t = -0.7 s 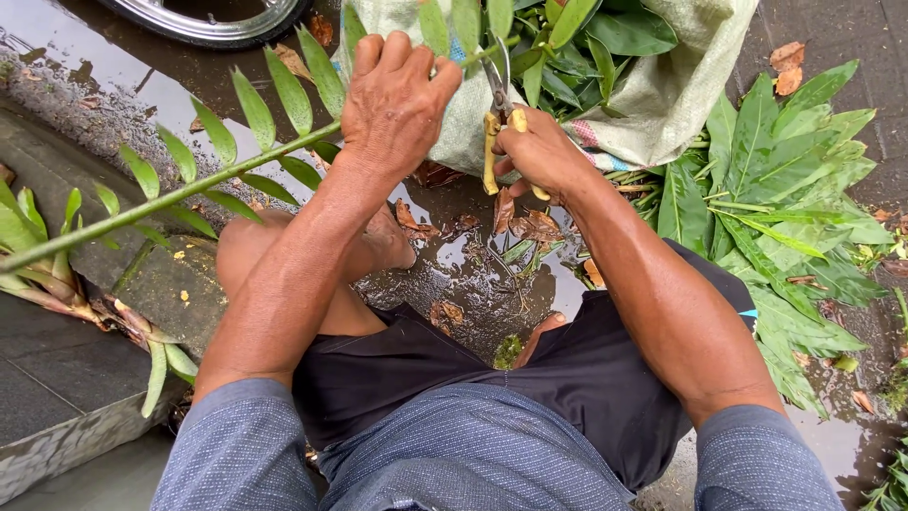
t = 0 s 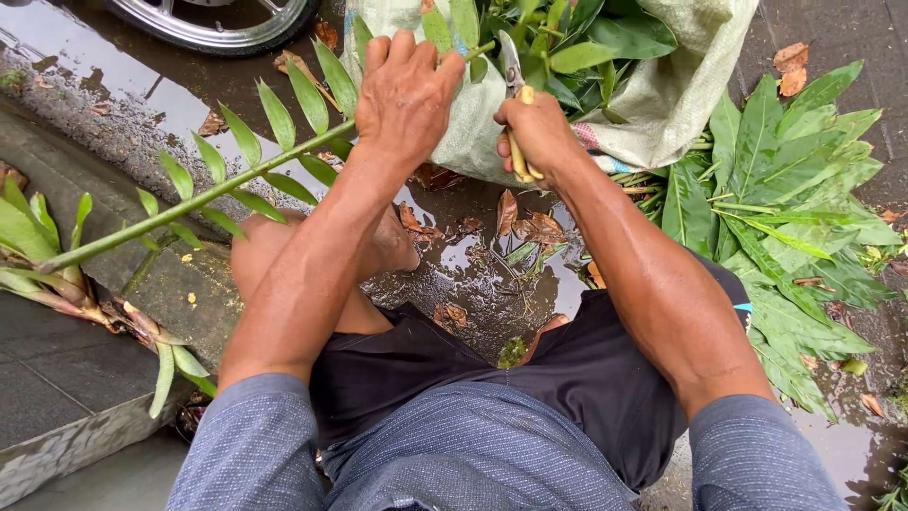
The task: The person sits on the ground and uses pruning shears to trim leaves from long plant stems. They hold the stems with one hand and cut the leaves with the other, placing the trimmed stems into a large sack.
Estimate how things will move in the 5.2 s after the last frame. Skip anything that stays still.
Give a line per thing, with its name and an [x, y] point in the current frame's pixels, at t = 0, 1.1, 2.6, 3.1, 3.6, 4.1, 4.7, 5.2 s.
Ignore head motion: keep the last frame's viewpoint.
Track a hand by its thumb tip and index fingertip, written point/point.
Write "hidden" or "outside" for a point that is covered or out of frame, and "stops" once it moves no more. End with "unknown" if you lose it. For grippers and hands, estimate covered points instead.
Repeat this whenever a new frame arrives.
yellow-handled pruning shears: [518, 102] [510, 118] [778, 44] [656, 76] [617, 94] [607, 84] [615, 84] [634, 74]
long green leafy stem: [263, 168] [233, 132] hidden [443, 69] stops
left hand: [431, 71]/[440, 72] [460, 51]/[470, 53] unknown
right hand: [498, 119]/[499, 119] [508, 149]/[512, 142] [741, 33]/[744, 21] [640, 94]/[639, 89] [589, 109]/[577, 85] [572, 116]/[597, 80] [591, 110]/[583, 91] [601, 126]/[609, 66]

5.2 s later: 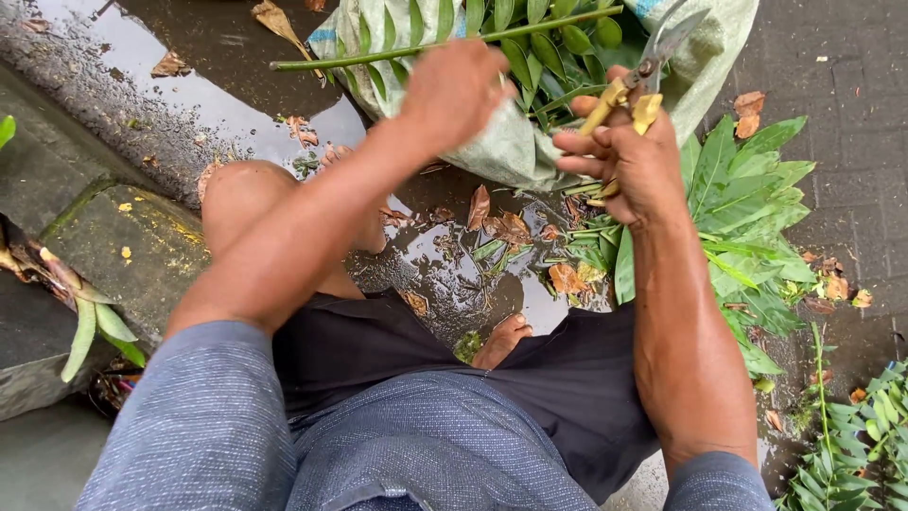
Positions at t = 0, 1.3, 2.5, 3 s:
yellow-handled pruning shears: [634, 88] [604, 105] [587, 108] [548, 123]
long green leafy stem: [433, 47] [435, 81] [417, 74] [401, 73]
left hand: [512, 95]/[501, 78] [481, 90]/[461, 74] [465, 75]/[441, 59] [463, 69]/[440, 54]
right hand: [597, 133]/[611, 77] [598, 129]/[595, 140] [565, 125]/[557, 118] [539, 152]/[536, 142]

